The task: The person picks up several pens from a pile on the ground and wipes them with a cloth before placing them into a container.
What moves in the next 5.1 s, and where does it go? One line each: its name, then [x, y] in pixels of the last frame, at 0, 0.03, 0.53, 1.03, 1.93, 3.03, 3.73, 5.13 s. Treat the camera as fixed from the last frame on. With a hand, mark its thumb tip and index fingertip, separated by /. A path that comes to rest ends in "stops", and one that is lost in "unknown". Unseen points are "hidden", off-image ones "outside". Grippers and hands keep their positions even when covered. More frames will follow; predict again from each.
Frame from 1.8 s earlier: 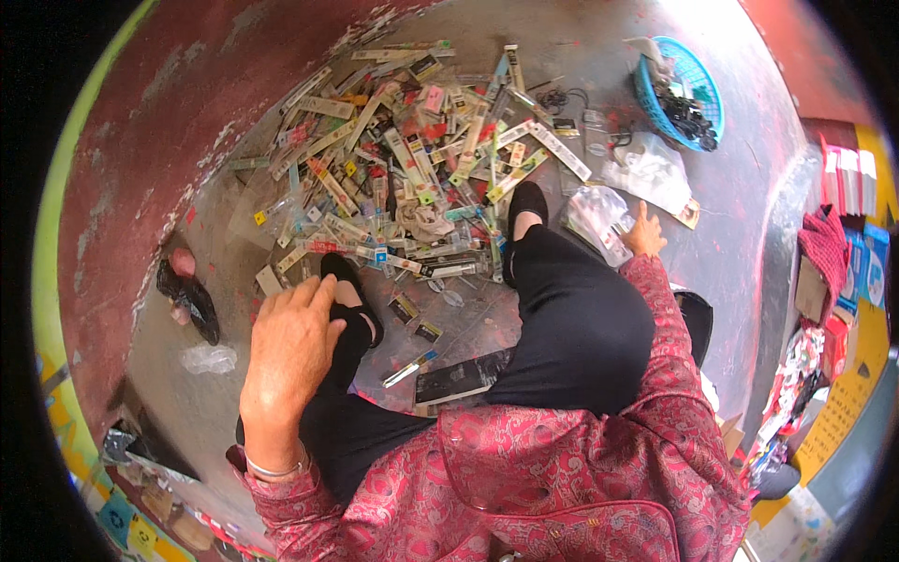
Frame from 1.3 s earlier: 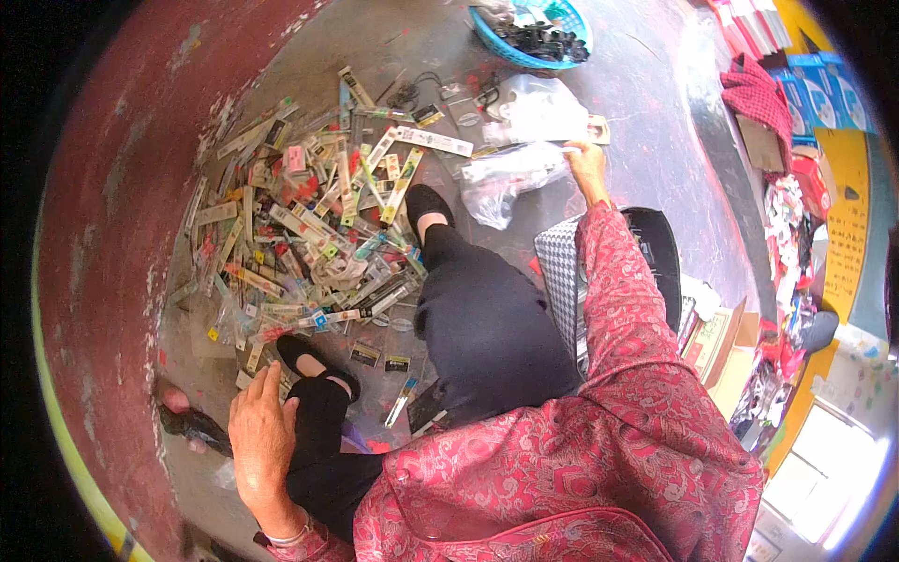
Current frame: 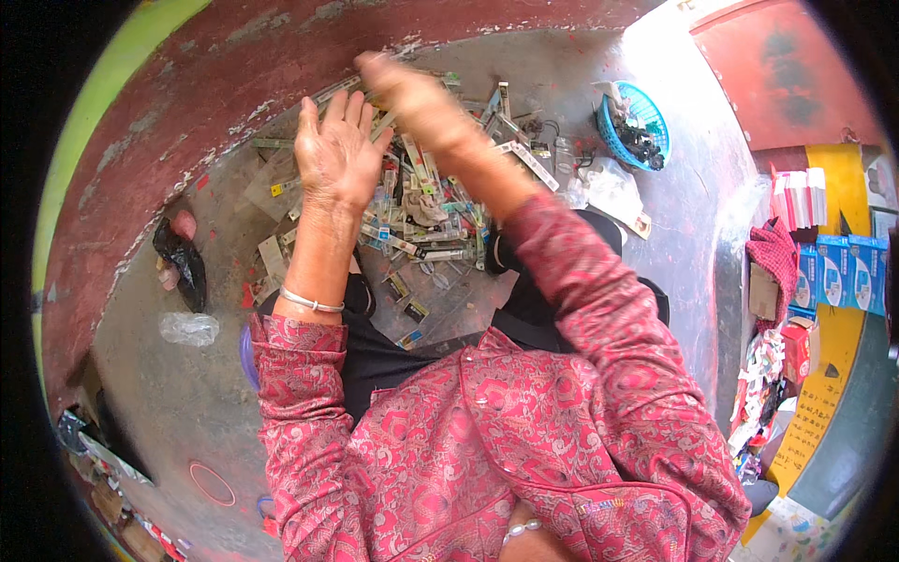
pile of pen refill wrappers: [414, 194] [414, 194] [414, 194] [414, 194] [414, 194] [414, 194] [374, 160] [380, 167]
left hand: [314, 93]/[354, 85] [317, 94]/[357, 87] [222, 112]/[214, 100] [309, 123]/[337, 107] [456, 140]/[464, 88] [289, 313]/[277, 300] [271, 326]/[263, 313] [272, 319]/[265, 306]
right hand: [377, 74]/[362, 69] [340, 101]/[336, 88] [445, 173]/[445, 153] [454, 125]/[387, 162] [518, 134]/[471, 154] [556, 184]/[558, 182] [361, 122]/[361, 104] [365, 134]/[365, 127]

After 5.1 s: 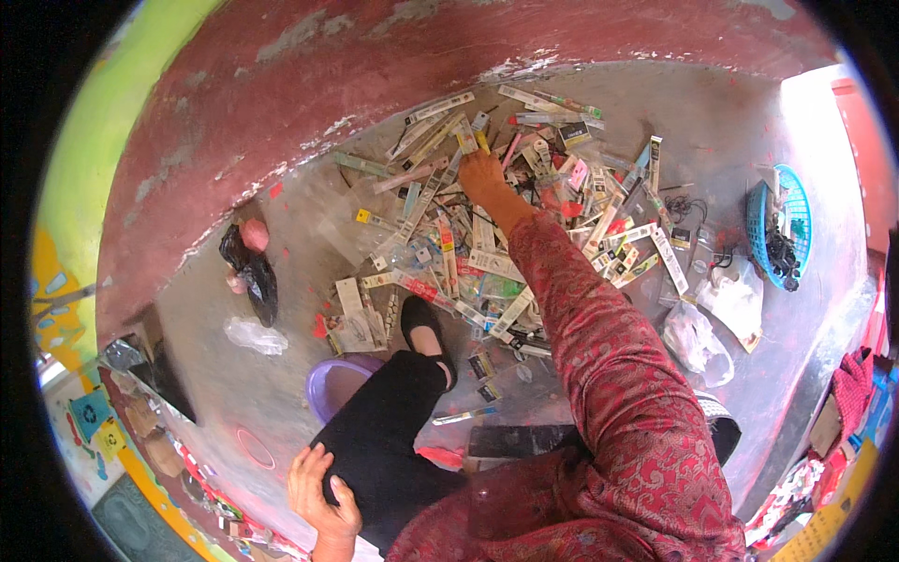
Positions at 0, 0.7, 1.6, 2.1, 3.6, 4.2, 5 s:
pile of pen refill wrappers: [485, 225] [481, 217] [493, 221] [482, 224] [472, 239] [500, 228] [531, 252]
left hand: [335, 479]/[327, 459] [334, 481]/[325, 463] [338, 479]/[328, 460] [333, 477]/[325, 460] [330, 473]/[323, 457] [342, 471]/[333, 455] [350, 481]/[345, 465]
right hand: [469, 175]/[470, 164] [476, 179]/[477, 175] [476, 203]/[476, 198] [485, 118]/[483, 111] [453, 163]/[451, 158] [566, 121]/[567, 120] [554, 215]/[552, 210]

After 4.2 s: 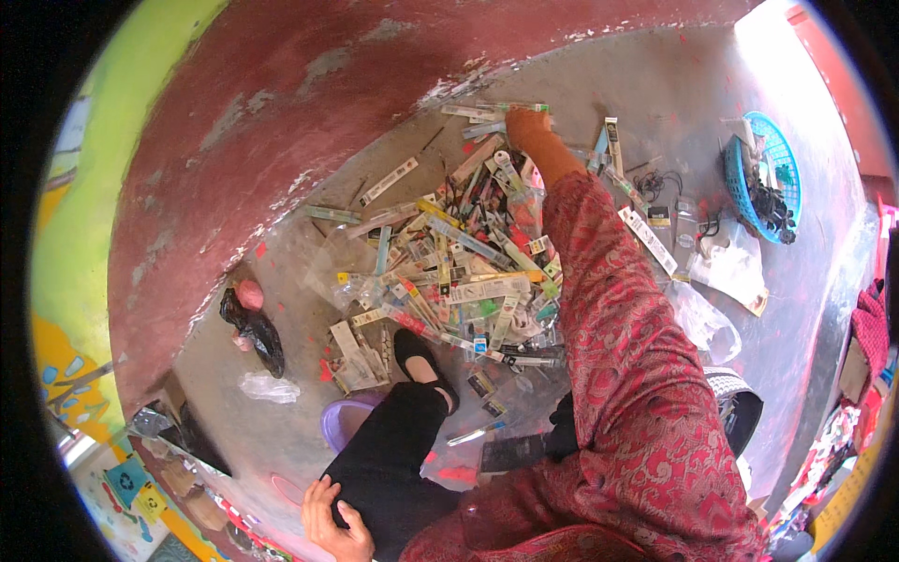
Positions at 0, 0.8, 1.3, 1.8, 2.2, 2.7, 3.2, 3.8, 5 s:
pile of pen refill wrappers: [461, 253] [480, 264] [493, 275] [496, 280] [492, 275] [482, 276] [477, 274] [482, 268] [482, 268]
left hand: [345, 504]/[336, 490] [353, 512]/[348, 498] [354, 513]/[351, 500] [362, 516]/[350, 500] [375, 505]/[337, 480] [488, 459]/[478, 454] [481, 445]/[475, 417] [486, 445]/[485, 415] [477, 453]/[479, 422]
right hand: [513, 126]/[515, 125] [518, 225]/[516, 221] [581, 209]/[580, 201] [544, 238]/[534, 222] [613, 196]/[614, 176] [521, 171]/[540, 164] [491, 213]/[505, 208] [513, 189]/[529, 183] [442, 198]/[458, 199]

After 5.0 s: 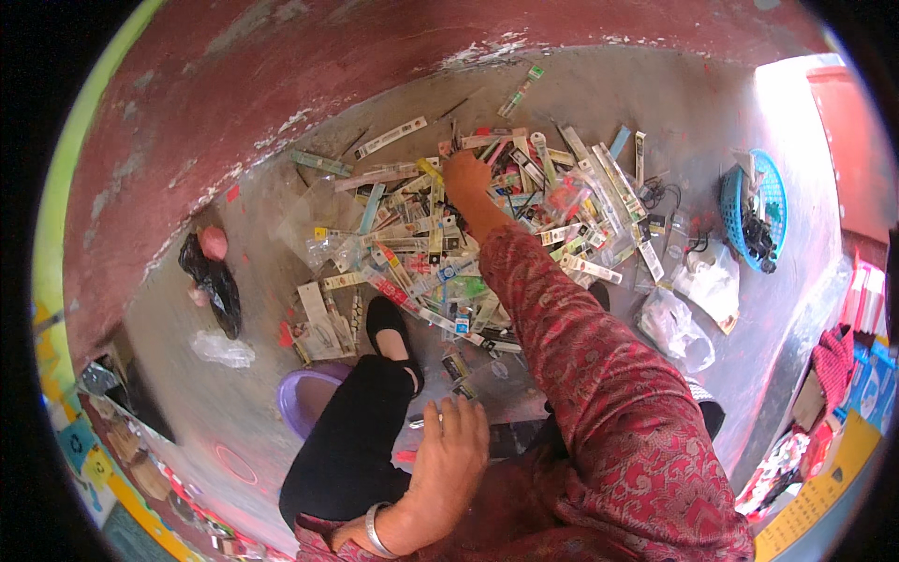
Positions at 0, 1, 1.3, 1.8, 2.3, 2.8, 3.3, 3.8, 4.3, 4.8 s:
bundle of black pen refills: hidden hidden hidden hidden [501, 181] [441, 215] [461, 170] [490, 234] [553, 182] [466, 211]
left hand: [471, 440]/[475, 406] [483, 441]/[492, 406] [490, 435]/[498, 401] stops
right hand: [445, 162]/[461, 167] [545, 217]/[542, 205] [522, 213]/[502, 199] [534, 199]/[528, 187] [516, 198]/[508, 181] [469, 228]/[457, 219] [461, 191]/[465, 180] [490, 257]/[506, 268] [550, 205]/[554, 204] [475, 232]/[481, 224]

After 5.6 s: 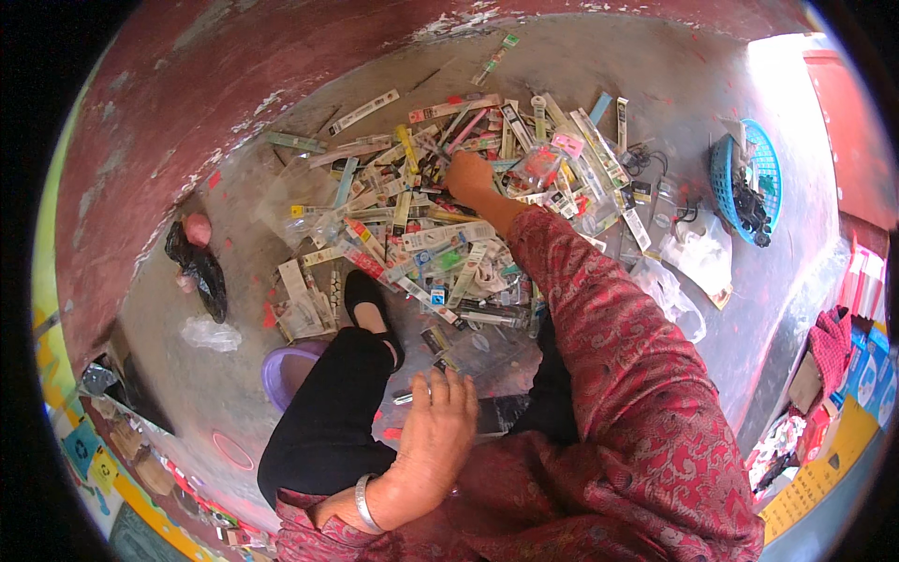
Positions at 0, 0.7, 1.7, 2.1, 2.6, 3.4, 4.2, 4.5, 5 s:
bundle of black pen refills: [444, 159] [423, 155] [508, 134] [525, 114] [475, 131] [458, 173] [423, 160] [456, 127] [460, 453]
left hand: [460, 413]/[465, 376] [454, 415]/[461, 380] [463, 411]/[470, 376] [461, 409]/[467, 375] [454, 416]/[462, 380] [463, 420]/[467, 382] [450, 435]/[451, 395] [450, 419]/[446, 399] [293, 389]/[374, 336]
right hand: [451, 170]/[459, 167] [431, 174]/[430, 168] [512, 148]/[519, 141] [527, 142]/[528, 138] [473, 146]/[479, 147] [435, 177]/[445, 195] [441, 173]/[444, 165] [445, 159]/[457, 161] [370, 426]/[371, 453]

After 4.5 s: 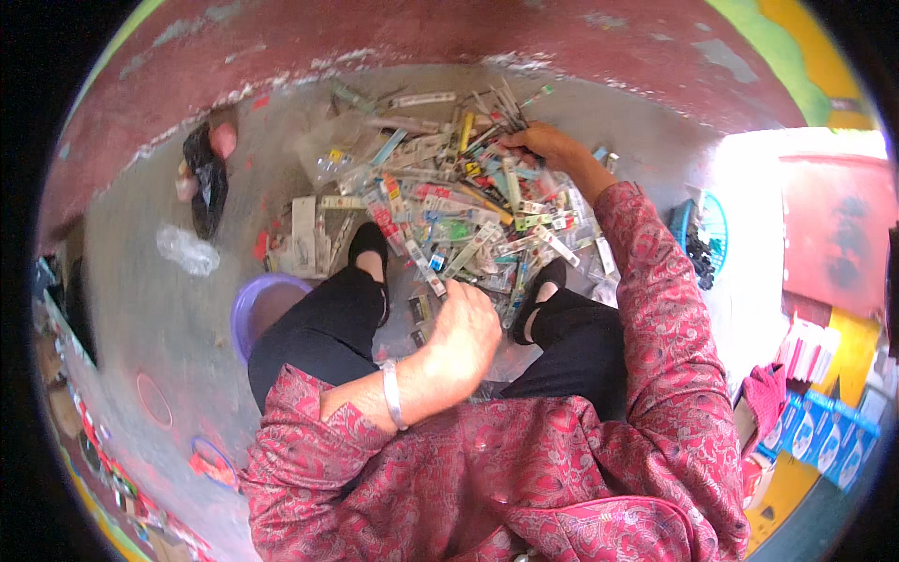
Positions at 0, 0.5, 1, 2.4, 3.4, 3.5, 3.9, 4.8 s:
bundle of black pen refills: [508, 124] [610, 163] [661, 165] [643, 180] [588, 250] [583, 249] [535, 186] [567, 185]
left hand: [470, 329]/[468, 311] [483, 151]/[515, 163] [540, 178]/[593, 203] [571, 153]/[600, 145] [622, 272]/[635, 277] [617, 233]/[622, 265] [547, 127]/[562, 170] [599, 194]/[598, 228]
right hand: [494, 142]/[499, 148] [586, 133]/[569, 159] [682, 143]/[671, 149] [603, 187]/[609, 186] [553, 279]/[553, 309] [554, 274]/[528, 304] [624, 206]/[541, 257] [570, 254]/[541, 274]

